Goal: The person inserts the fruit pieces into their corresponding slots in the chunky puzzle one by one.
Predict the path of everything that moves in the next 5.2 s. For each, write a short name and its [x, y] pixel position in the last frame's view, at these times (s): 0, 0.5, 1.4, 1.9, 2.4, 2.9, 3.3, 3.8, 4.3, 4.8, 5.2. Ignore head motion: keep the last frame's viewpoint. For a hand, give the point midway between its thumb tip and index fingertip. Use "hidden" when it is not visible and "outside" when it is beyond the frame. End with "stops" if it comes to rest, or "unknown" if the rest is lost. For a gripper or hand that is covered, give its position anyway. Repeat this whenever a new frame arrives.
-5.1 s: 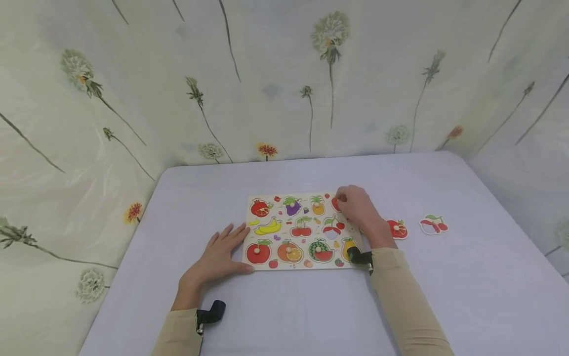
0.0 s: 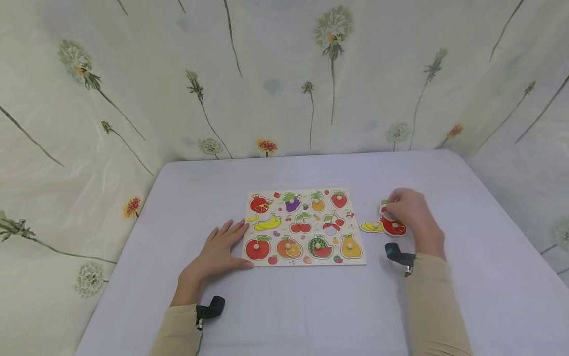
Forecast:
red and white lychee puzzle piece: [388, 210] [372, 211] [352, 215] [340, 220] [332, 223] stops
right hand: [394, 207] [379, 209] [359, 214] [349, 217] [343, 219] [340, 220] [340, 221] [345, 216] [366, 214] [386, 216] [398, 225]

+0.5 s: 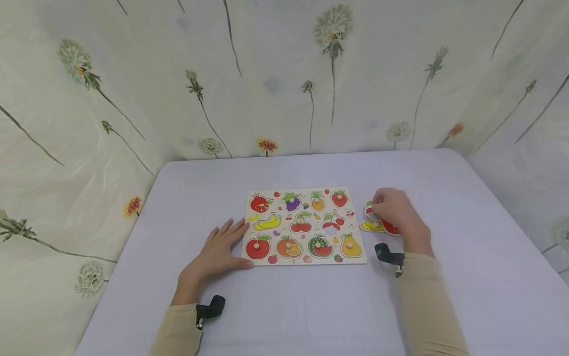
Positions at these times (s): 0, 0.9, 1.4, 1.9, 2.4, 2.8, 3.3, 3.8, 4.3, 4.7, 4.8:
red and white lychee puzzle piece: [373, 211] [353, 215] [340, 219] [332, 222] stops
right hand: [379, 208] [359, 213] [350, 216] [343, 218] [340, 219] [340, 220] [346, 215] [367, 214] [387, 216] [398, 224] [399, 225]

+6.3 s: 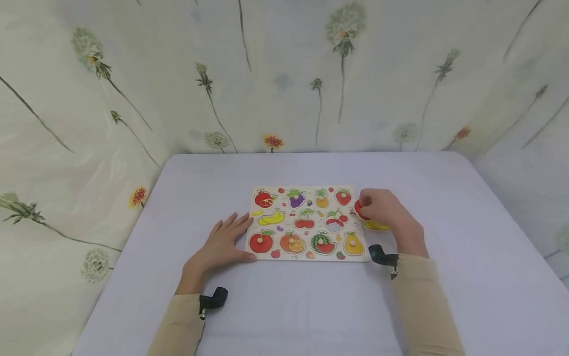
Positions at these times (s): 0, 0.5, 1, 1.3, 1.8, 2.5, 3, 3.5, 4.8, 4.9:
red pomegranate puzzle piece: [364, 209] [337, 206] [304, 204] [289, 206] [277, 205] [264, 203] stops
right hand: [368, 211] [346, 208] [314, 208] [301, 209] [287, 207] [278, 205] [275, 203] [274, 199] [275, 205] [277, 206]

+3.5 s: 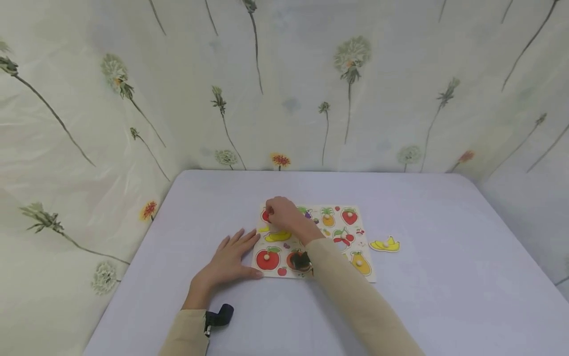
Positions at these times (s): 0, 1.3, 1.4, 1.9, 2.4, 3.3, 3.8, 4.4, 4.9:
right hand: [280, 214] [282, 220] [284, 220] [299, 225] [313, 225] [335, 229] [353, 232] [376, 236] [389, 239]

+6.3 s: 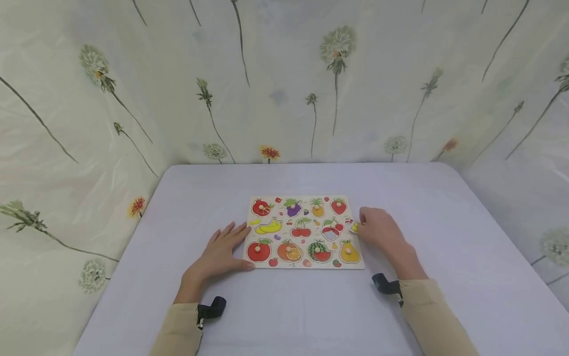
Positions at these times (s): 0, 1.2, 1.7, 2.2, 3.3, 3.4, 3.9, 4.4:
yellow banana puzzle piece: [357, 228] [303, 226] [292, 229] [278, 228] [262, 228] [262, 228] [261, 228] hidden
right hand: [368, 226] [316, 225] [305, 226] [292, 228] [279, 225] [278, 225] [275, 226] unknown

